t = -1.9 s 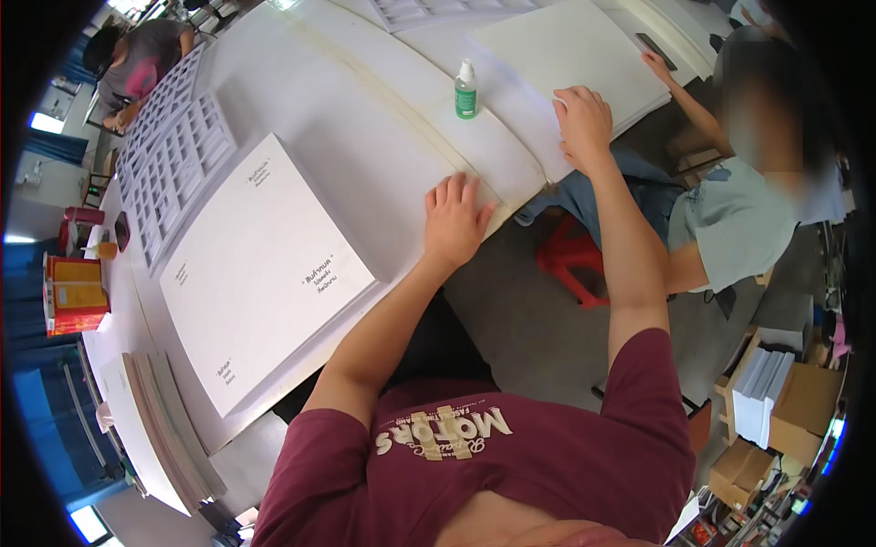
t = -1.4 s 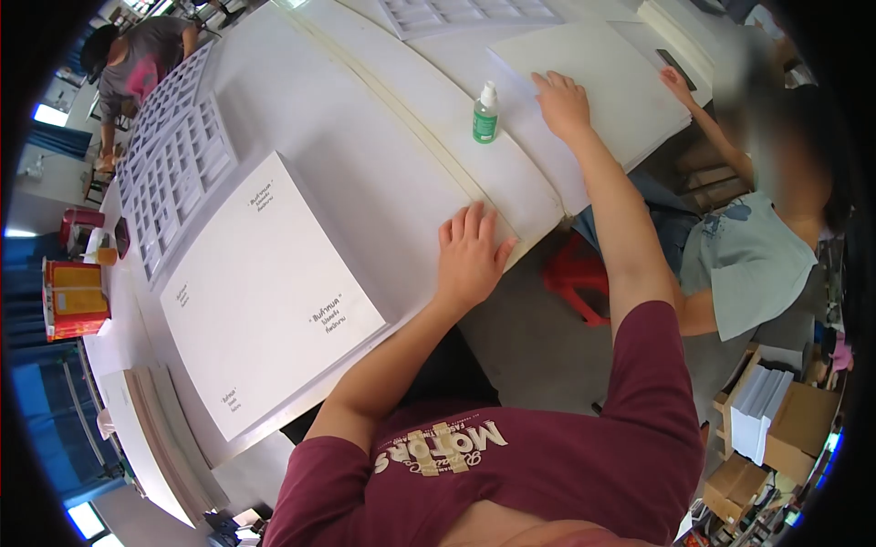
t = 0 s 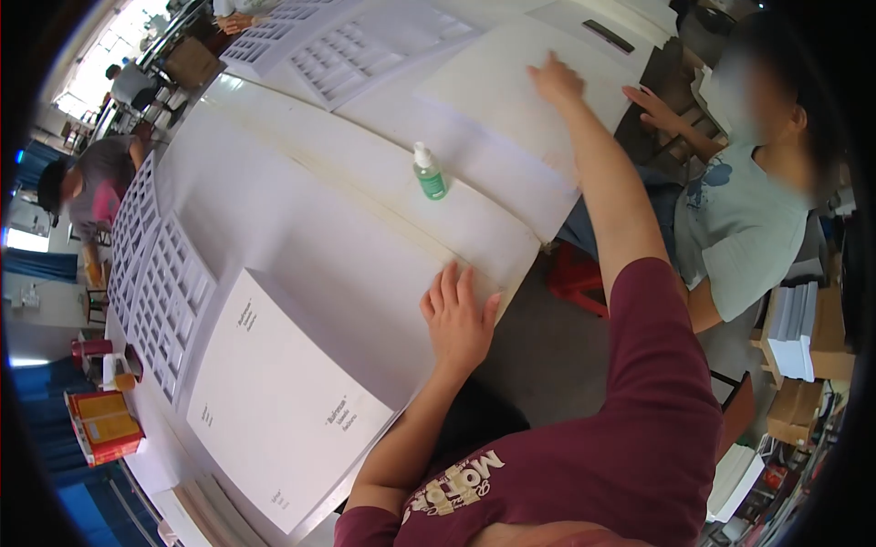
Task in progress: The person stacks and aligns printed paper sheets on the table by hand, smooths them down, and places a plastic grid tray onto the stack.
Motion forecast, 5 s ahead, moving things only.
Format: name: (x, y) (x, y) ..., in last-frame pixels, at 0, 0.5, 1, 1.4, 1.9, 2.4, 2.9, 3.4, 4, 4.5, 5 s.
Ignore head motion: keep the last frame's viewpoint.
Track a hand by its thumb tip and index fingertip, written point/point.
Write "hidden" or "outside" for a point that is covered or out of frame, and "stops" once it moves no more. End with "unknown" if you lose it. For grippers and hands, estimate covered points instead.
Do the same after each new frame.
left hand: (495, 296)/(468, 269) (515, 303)/(481, 255) (512, 303)/(479, 253) (514, 306)/(480, 254) (497, 314)/(476, 285) unknown
right hand: (528, 68)/(551, 54) (578, 68)/(605, 58) (490, 35)/(509, 22) (434, 76)/(452, 50) (573, 86)/(563, 76) (426, 319)/(430, 299) (433, 320)/(433, 302) (431, 323)/(430, 308) stops

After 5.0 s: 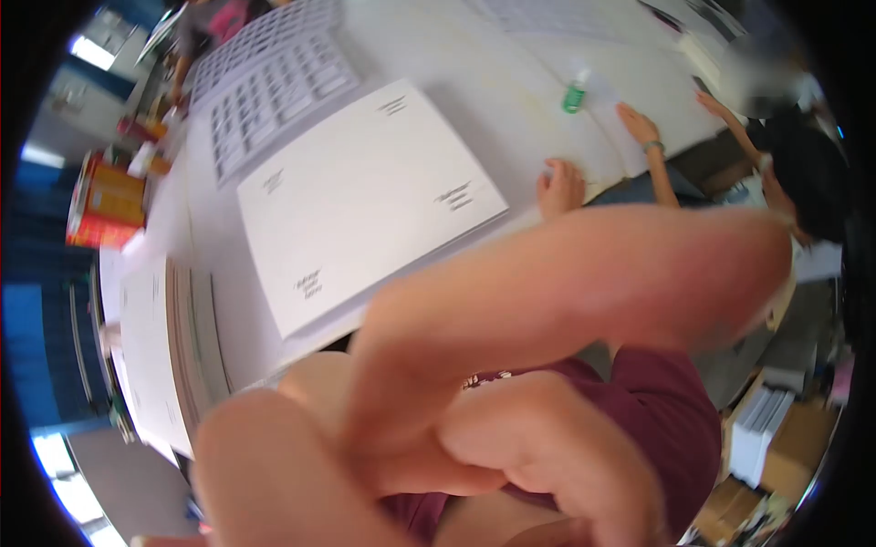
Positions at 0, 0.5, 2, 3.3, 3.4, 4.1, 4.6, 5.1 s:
white plastic grid tray: (276, 96) (276, 96) (356, 170) (359, 198) (353, 192) stops
left hand: outside (244, 291)/(258, 288) (260, 292)/(261, 289) (298, 332)/(276, 330) (298, 332)/(275, 330) (198, 439)/(198, 446) (181, 438)/(185, 445) (194, 422)/(192, 415)
right hand: (545, 175)/(550, 164) (488, 152)/(476, 169) (454, 219)/(432, 202) (501, 209)/(505, 196) (501, 210)/(507, 195) (515, 157)/(511, 140) (523, 157)/(516, 142) (506, 156)/(499, 143)

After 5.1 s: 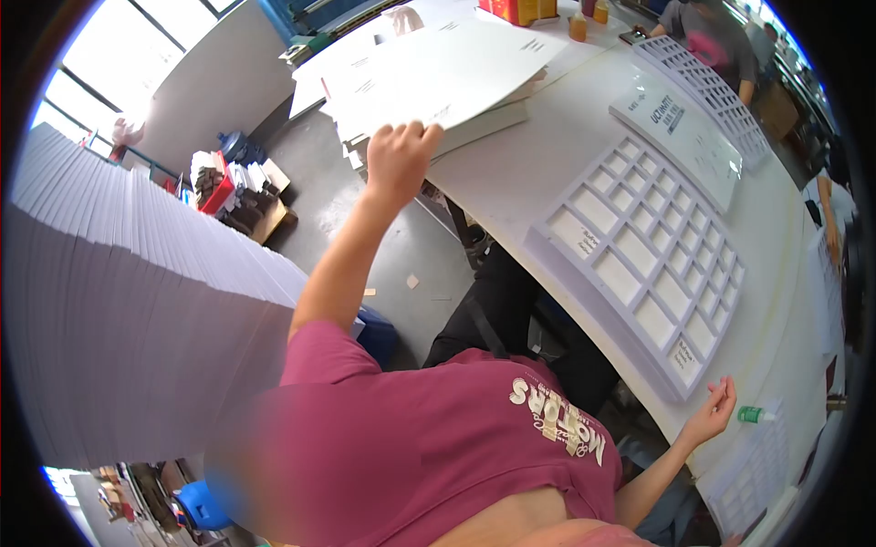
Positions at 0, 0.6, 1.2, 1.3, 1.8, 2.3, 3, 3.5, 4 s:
white printed paper sheet: (431, 75) (453, 77) (692, 264) (691, 270) (690, 276) (693, 277) (691, 276) (689, 274) (683, 278)
left hand: (421, 143)/(430, 139) (405, 134)/(405, 124) (564, 185)/(572, 170) (572, 189)/(581, 174) (580, 191)/(590, 177) (587, 189)/(595, 176) stops
right hand: (723, 387)/(729, 378) (725, 378)/(730, 368) (725, 389)/(727, 377) (708, 393)/(713, 382) (696, 393)/(700, 385) (695, 393)/(699, 386) (692, 393)/(697, 386) (693, 393)/(699, 387) (670, 401)/(677, 380)

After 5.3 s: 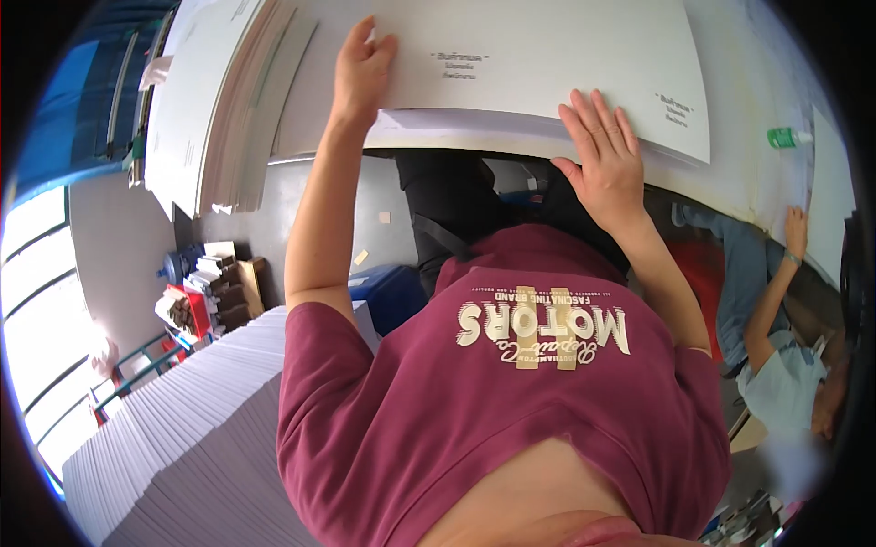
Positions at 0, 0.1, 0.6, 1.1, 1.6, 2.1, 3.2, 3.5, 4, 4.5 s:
white printed paper sheet: (547, 48) (547, 42) (556, 36) (551, 32) (559, 32) (535, 28) (536, 33) (539, 35) (562, 34) (558, 34)
left hand: (394, 38)/(383, 18) (395, 39)/(385, 18) (396, 43)/(389, 23) (395, 46)/(391, 25) (397, 52)/(382, 30) stops
right hand: (562, 158)/(563, 109) (550, 159)/(545, 107) (532, 155)/(524, 105) (505, 158)/(473, 108) (453, 162)/(438, 104) (570, 113)/(597, 76) (679, 14)/(688, 30) outside/(677, 3) outside outside

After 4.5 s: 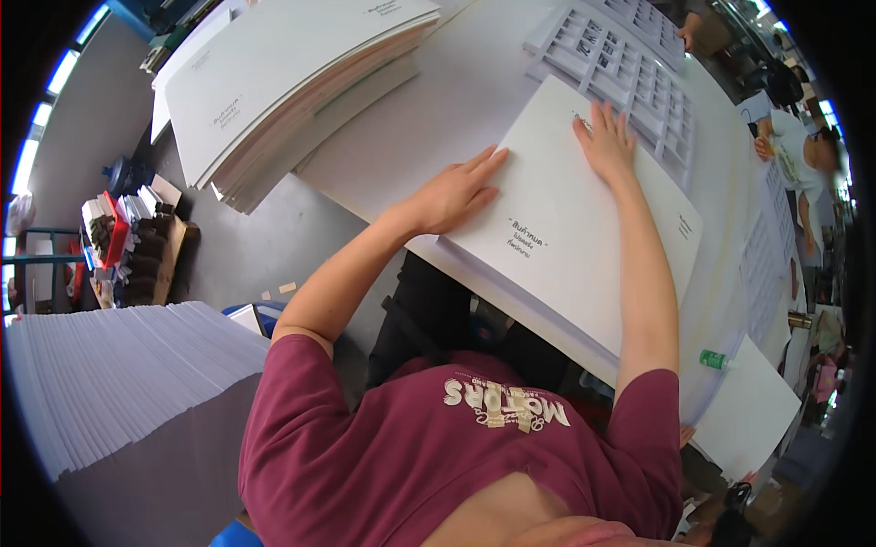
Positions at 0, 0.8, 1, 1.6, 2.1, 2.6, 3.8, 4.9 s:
left hand: (492, 192)/(499, 149) (452, 228)/(466, 193) (479, 214)/(471, 176) (474, 203)/(475, 172) (499, 165)/(498, 139) (533, 125)/(531, 119) (462, 134)/(482, 152) (448, 189)/(469, 198)
right hand: (574, 122)/(598, 104) (467, 304)/(469, 235) (487, 322)/(495, 264) (484, 303)/(479, 254) (486, 304)/(481, 254) (489, 310)/(501, 265) (662, 424)/(666, 427) (649, 390)/(648, 365)

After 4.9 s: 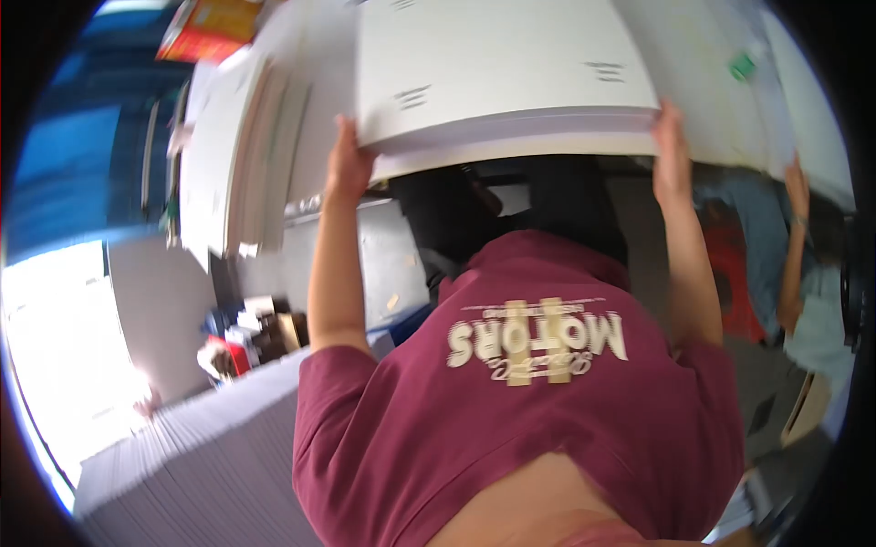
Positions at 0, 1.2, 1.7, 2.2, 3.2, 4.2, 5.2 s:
white plastic grid tray: outside outside outside outside (484, 40) (486, 44) (478, 26)
left hand: (340, 120)/(372, 113) (293, 39)/(311, 40) outside (286, 59)/(294, 41) (372, 148)/(363, 145) (379, 144)/(361, 151) (342, 143)/(342, 133)
right hand: (676, 117)/(663, 102) outside outside outside (645, 108)/(653, 90) (645, 111)/(656, 99) (683, 110)/(691, 89)

